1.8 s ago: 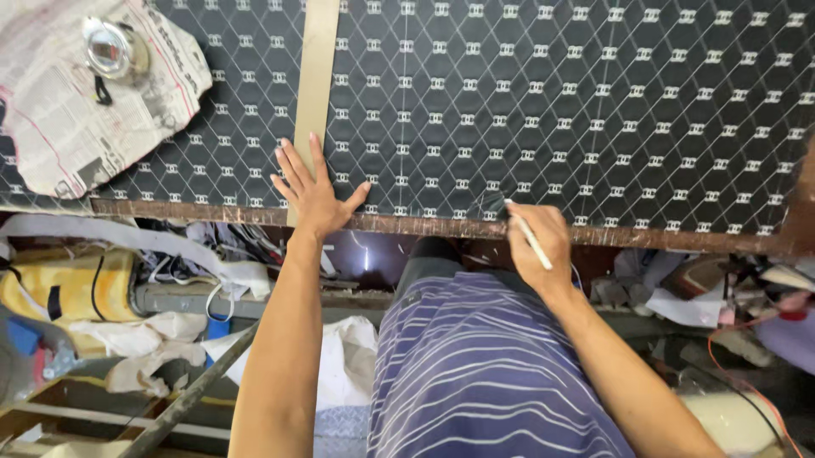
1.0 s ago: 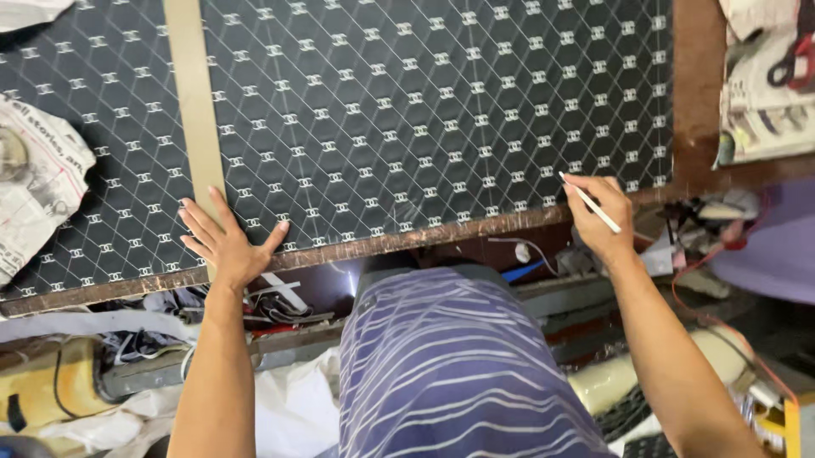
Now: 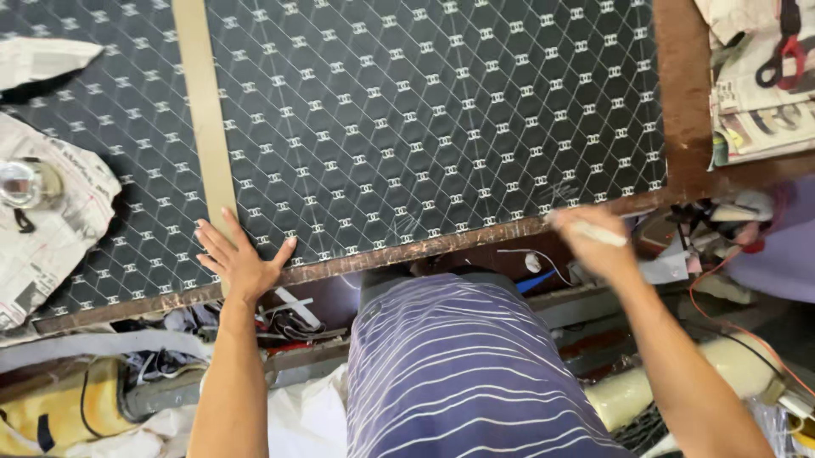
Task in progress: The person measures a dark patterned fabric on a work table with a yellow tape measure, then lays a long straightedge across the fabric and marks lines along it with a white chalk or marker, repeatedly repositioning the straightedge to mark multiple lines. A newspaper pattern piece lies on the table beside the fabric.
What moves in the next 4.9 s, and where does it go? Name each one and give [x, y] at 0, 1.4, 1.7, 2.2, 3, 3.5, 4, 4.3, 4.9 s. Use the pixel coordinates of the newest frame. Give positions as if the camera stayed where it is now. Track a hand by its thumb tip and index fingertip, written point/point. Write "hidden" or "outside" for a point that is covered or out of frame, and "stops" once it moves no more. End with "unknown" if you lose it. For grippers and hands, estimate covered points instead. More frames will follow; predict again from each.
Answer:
white marking pencil: [593, 232] [537, 248] [438, 219] [95, 198] [166, 219] [460, 261] [634, 199] [661, 165] [706, 135]
long tan straightedge: [205, 114] [216, 88] [275, 85] [259, 33] stops
silver tape measure: [28, 184] [28, 184] [28, 184] [28, 184] [146, 212] [438, 232] [611, 179] [639, 147] [678, 119]
irregular newspaper pattern piece: [48, 210] [48, 210] [48, 210] [48, 210] outside [28, 142] [129, 149] [152, 81] outside
left hand: [295, 243]/[218, 212] [307, 228]/[237, 201] [329, 244]/[316, 220] [106, 302]/[99, 282] [51, 161]/outside [86, 175]/outside [113, 142]/[55, 138] [65, 44]/[30, 34] outside
right hand: [560, 223]/[556, 219] [520, 214]/[514, 191] [413, 210]/[411, 187] [79, 224]/[68, 172] [139, 240]/[147, 175] [419, 237]/[470, 211] [582, 194]/[630, 157] [610, 165]/[668, 126] [675, 141]/[706, 96]

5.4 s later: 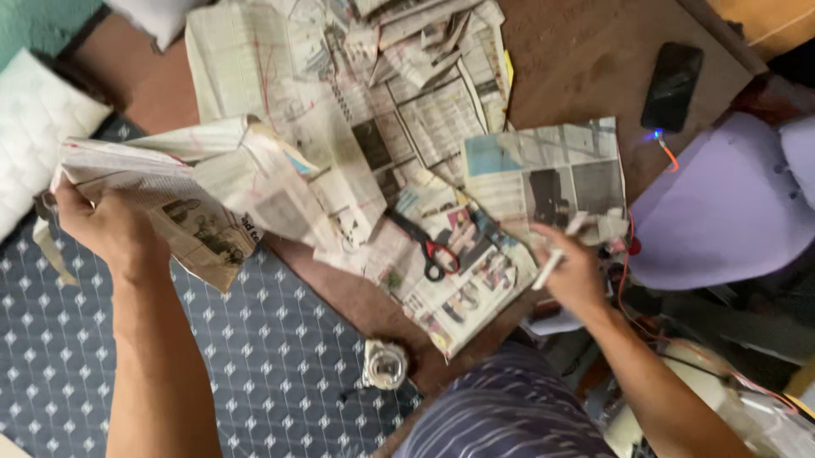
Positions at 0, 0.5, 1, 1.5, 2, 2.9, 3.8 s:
white marking pencil: [558, 254] [649, 202] [653, 195] [725, 159] [573, 188] [409, 82] [401, 66]
irregular newspaper pattern piece: [197, 191] [166, 100] [168, 115] [175, 148] stops
rectangular newspaper pattern piece: [548, 182] [548, 182] [553, 196] [561, 165] [439, 233] [389, 229] [380, 205]
left hand: [116, 185]/[86, 146] [105, 134]/[24, 89] [231, 211]/[172, 195] [344, 258]/[300, 232] [523, 283]/[420, 196] [262, 250]/[247, 227] [237, 242]/[209, 215]
right hand: [536, 251]/[535, 229] [620, 196]/[639, 180] [631, 189]/[637, 176] [662, 146]/[685, 118] [531, 190]/[540, 179] [391, 124]/[385, 109] [378, 102]/[375, 86]

